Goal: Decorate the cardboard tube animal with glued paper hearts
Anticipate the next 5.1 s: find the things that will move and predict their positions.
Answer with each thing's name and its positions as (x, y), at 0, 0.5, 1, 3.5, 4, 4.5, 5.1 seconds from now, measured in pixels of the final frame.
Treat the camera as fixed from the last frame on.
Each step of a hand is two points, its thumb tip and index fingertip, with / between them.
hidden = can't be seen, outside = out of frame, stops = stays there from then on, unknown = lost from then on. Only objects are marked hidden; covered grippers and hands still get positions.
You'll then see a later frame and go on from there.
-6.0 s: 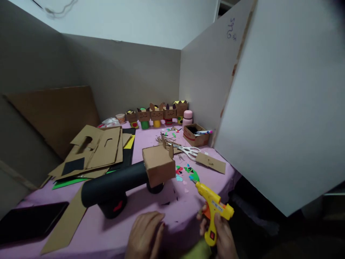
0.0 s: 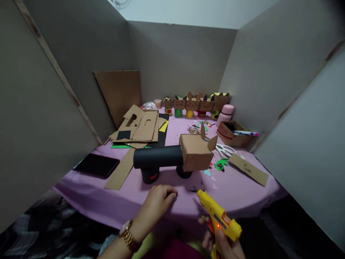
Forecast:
yellow hot glue gun: hidden hidden (193, 215) hidden hidden hidden (245, 173)
left hand: (174, 195)/(179, 197) (167, 197)/(171, 196) (167, 202)/(172, 200) (168, 199)/(171, 194) (169, 194)/(172, 192) (171, 189)/(176, 189) (167, 189)/(169, 189)

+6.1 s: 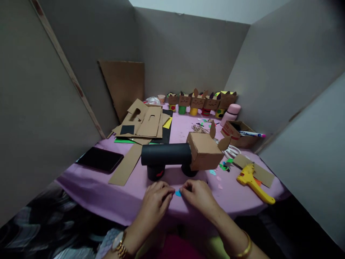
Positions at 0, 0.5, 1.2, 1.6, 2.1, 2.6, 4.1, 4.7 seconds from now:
blue paper heart: (178, 193) (177, 193) (170, 199) (149, 182) (149, 176) stops
left hand: (172, 194)/(177, 194) (171, 195)/(176, 193) (165, 198)/(168, 201) (147, 184)/(147, 184) (146, 176)/(147, 179) (146, 176)/(147, 177) (150, 179)/(149, 180) (149, 178)/(147, 179)
right hand: (183, 188)/(182, 194) (180, 188)/(181, 195) (169, 194)/(175, 202) (167, 193)/(172, 201) (165, 194)/(171, 203) (164, 194)/(170, 203) (165, 185)/(166, 177) (166, 185)/(167, 179)

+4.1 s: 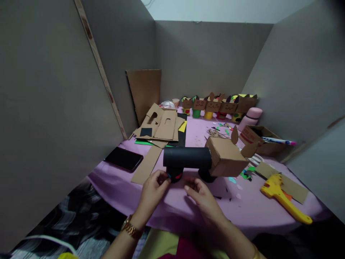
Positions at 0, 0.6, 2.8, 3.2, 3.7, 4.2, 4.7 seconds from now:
yellow hot glue gun: (274, 187) (274, 187) (279, 181) (283, 180) (334, 200) (323, 200) (324, 202)
blue paper heart: (169, 178) (168, 177) (170, 169) stops
right hand: (185, 187)/(185, 179) (186, 187)/(186, 181) (278, 193)/(284, 185) (279, 190)/(283, 183) (313, 210)/(303, 201) (306, 213)/(293, 203) (306, 214)/(292, 203)

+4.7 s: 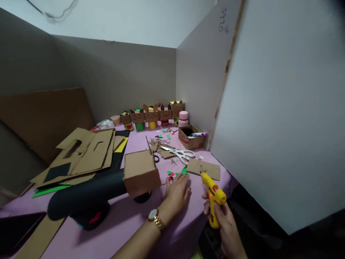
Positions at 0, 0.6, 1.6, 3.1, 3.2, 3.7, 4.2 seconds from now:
yellow hot glue gun: (213, 189) (206, 166) (209, 167) (209, 167) (210, 167) (210, 169) (210, 171)
green paper leaf cutout: (184, 171) (184, 171) (187, 178) stops
left hand: (188, 189)/(190, 178) (188, 184)/(190, 180) (178, 177)/(180, 180) (173, 188)/(177, 180) (174, 184)/(177, 181) (175, 182)/(179, 186) (181, 196)/(184, 194)
right hand: (213, 202)/(207, 195) (208, 173)/(202, 171) (209, 173)/(205, 171) (209, 174)/(205, 172) (209, 174)/(205, 172) (209, 177)/(206, 175) (208, 179)/(206, 176)

